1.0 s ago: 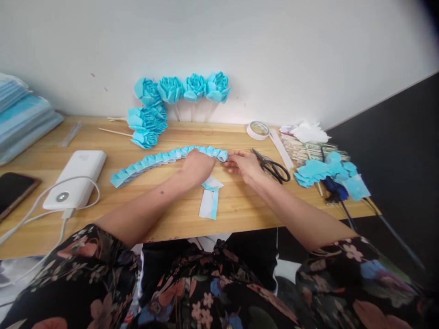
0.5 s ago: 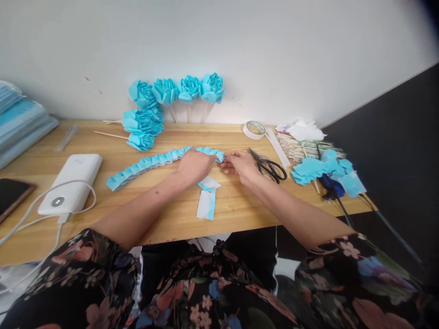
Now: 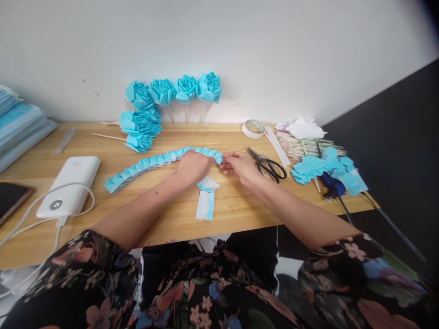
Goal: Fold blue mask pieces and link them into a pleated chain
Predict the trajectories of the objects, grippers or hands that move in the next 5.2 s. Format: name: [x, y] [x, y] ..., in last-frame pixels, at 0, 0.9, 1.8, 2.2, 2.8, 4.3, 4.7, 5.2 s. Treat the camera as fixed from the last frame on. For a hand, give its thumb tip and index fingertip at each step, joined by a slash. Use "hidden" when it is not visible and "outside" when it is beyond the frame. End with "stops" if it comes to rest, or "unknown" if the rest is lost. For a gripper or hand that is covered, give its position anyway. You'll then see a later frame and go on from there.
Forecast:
blue and white mask piece: [208, 185] [208, 185] [208, 185] [208, 185] [208, 185] [208, 185] [204, 183] [210, 165]
left hand: [205, 163]/[206, 167] [204, 162]/[205, 167] [204, 163]/[205, 167] [204, 163]/[205, 167] [204, 163]/[207, 165] [203, 149]/[195, 152] [200, 147]/[196, 152] [220, 161]/[217, 157]
right hand: [224, 159]/[223, 157] [228, 156]/[217, 157] [239, 159]/[225, 157] [227, 154]/[215, 156] [227, 156]/[222, 142] [215, 165]/[222, 172] [202, 175]/[194, 173] [217, 161]/[214, 155]

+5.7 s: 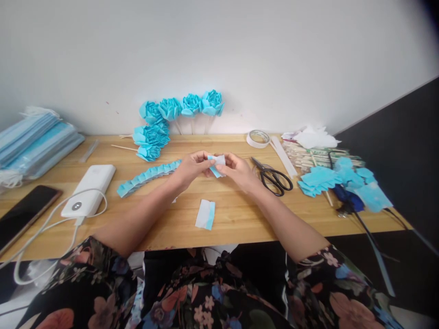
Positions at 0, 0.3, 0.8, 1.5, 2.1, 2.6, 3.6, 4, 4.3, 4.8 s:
blue and white mask piece: [217, 165] [215, 169] [210, 157] [205, 194] stops
left hand: [220, 161]/[213, 163] [221, 163]/[215, 164] [211, 150]/[205, 155] [157, 170]/[156, 159] [160, 172]/[162, 165] [165, 170]/[171, 163] [198, 162]/[204, 163] [197, 160]/[206, 161] [199, 159]/[205, 159] [219, 176]/[225, 180]
right hand: [216, 167]/[215, 157] [215, 170]/[214, 153] [220, 162]/[221, 144] [226, 167]/[225, 149] [219, 166]/[215, 149] [220, 162]/[215, 156] [219, 168]/[218, 147] [214, 166]/[213, 145] [271, 163]/[265, 154] [272, 184]/[265, 169]

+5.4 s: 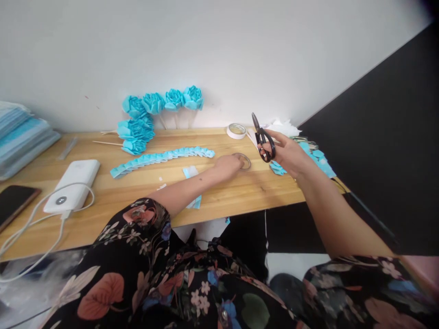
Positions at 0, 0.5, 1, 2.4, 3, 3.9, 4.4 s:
black scissors: [263, 139] [246, 167] [255, 166] [233, 178] [221, 170] [226, 167] [224, 181]
thin, nearly empty tape roll: [241, 162] [220, 149] [212, 159] [205, 148] [208, 151] [210, 152] [204, 148]
left hand: [236, 168]/[239, 170] [213, 152]/[208, 159] [201, 159]/[203, 164] [196, 150]/[205, 158] [201, 158]/[205, 161] [204, 161]/[204, 167] [198, 152]/[197, 161]
right hand: [261, 145]/[261, 131] [242, 162]/[237, 155] [223, 147]/[219, 155] [238, 179]/[215, 183] [223, 165]/[203, 176] [223, 158]/[211, 173] [228, 184]/[206, 192]

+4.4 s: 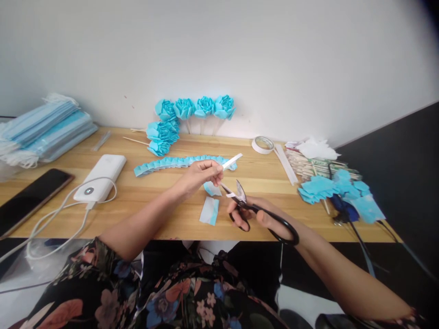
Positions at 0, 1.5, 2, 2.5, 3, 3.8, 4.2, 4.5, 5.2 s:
black scissors: [255, 211] [261, 204] [261, 205] [289, 216] [311, 215] [253, 191] [257, 215] [260, 199] [252, 200]
thin, nearly empty tape roll: [231, 163] [238, 170] [241, 171] [239, 165] [269, 171] stops
left hand: [225, 167]/[221, 175] [230, 179]/[227, 186] [230, 179]/[226, 188] [238, 176]/[235, 181] [254, 160]/[257, 148] [250, 204]/[243, 219] [251, 227]/[242, 241] [248, 206]/[243, 218] [213, 161]/[214, 167]
right hand: [261, 217]/[228, 214] [254, 195]/[230, 204] [253, 194]/[230, 205] [304, 215]/[276, 195] [315, 208]/[294, 201] [260, 181]/[265, 196] [265, 202]/[274, 219] [268, 188]/[277, 205] [273, 183]/[270, 184]

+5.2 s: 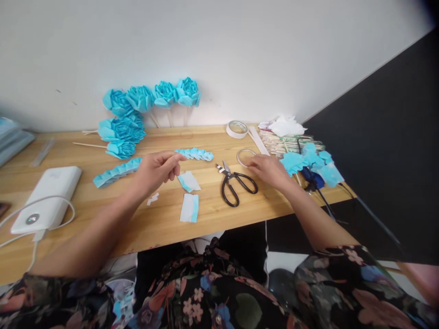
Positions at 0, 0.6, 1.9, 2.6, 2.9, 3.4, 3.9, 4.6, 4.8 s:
blue and white mask piece: [189, 182] [189, 182] [179, 160] [183, 163] [170, 154] [176, 155] [177, 154] [182, 158] [182, 159]
left hand: [181, 157]/[185, 163] [173, 159]/[179, 157] [182, 161]/[183, 171] [186, 164]/[184, 170] [171, 152]/[174, 160] [176, 155]/[180, 161] [179, 157]/[181, 164] [183, 164]/[179, 171] [184, 165]/[178, 172]
right hand: [249, 167]/[247, 168] [204, 171]/[200, 173] [196, 158]/[186, 147] [191, 163]/[187, 139] [192, 161]/[186, 135] [186, 165]/[182, 165] [188, 160]/[189, 159] [195, 149]/[189, 142] [186, 165]/[183, 145]

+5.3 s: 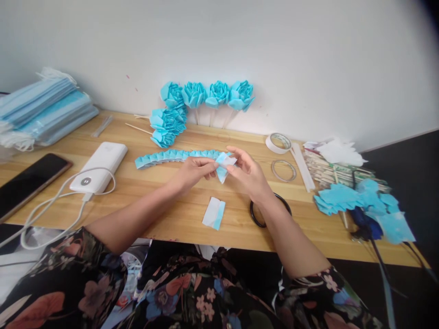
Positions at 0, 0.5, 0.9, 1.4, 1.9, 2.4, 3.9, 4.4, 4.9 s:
blue and white mask piece: [224, 166] [222, 174] [222, 172] [222, 168] [225, 167] [218, 159] [218, 163] [221, 172] [221, 178]
left hand: [223, 165]/[217, 175] [222, 167]/[217, 176] [226, 164]/[220, 175] [222, 160]/[215, 171] [223, 159]/[219, 167] [220, 158]/[211, 168] [221, 167]/[212, 173] [222, 179]/[212, 183] [226, 180]/[218, 184]
right hand: [225, 167]/[225, 149] [231, 168]/[227, 168] [231, 168]/[225, 170] [229, 161]/[226, 159] [224, 169]/[223, 167] [234, 164]/[230, 152] [220, 172]/[220, 153] [221, 176]/[217, 160] [227, 174]/[221, 175]

